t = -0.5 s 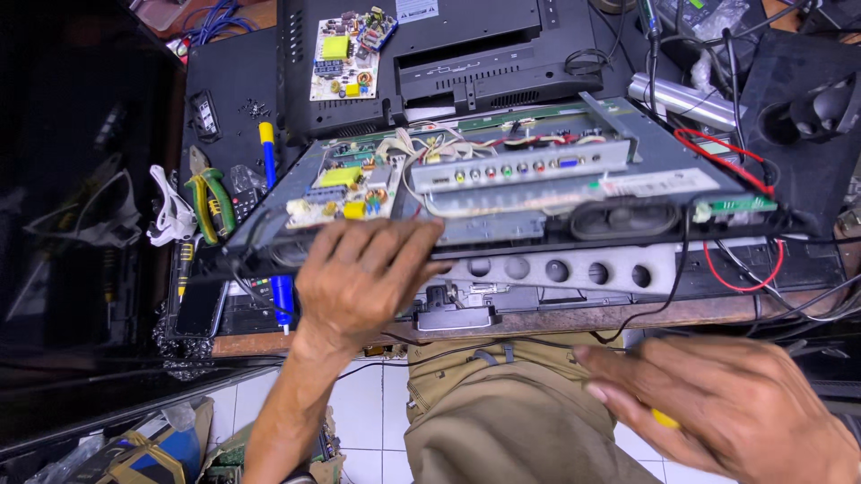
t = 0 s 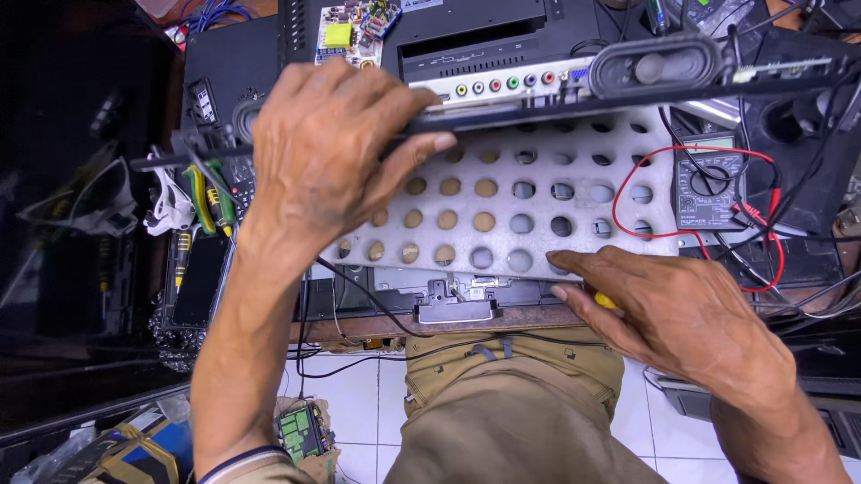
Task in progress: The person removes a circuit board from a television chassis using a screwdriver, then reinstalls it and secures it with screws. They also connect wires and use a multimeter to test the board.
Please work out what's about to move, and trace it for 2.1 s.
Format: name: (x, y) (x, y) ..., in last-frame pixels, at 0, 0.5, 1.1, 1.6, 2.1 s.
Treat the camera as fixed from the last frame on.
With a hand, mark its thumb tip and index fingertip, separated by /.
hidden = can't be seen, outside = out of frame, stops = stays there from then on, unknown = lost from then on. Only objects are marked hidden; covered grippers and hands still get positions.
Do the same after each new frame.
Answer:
flat-screen television chassis: (498, 102) (503, 56) (525, 44) (510, 31) (489, 186)
yellow-handled screwdriver: (607, 300) (632, 242) (773, 131) (717, 172) (497, 352)
left hand: (455, 140)/(419, 102) (446, 66)/(413, 35) outside outside (455, 288)/(445, 274)
right hand: (572, 297)/(559, 257) (596, 244)/(600, 199) (711, 132)/(807, 21) (652, 161)/(665, 116) (465, 388)/(475, 340)

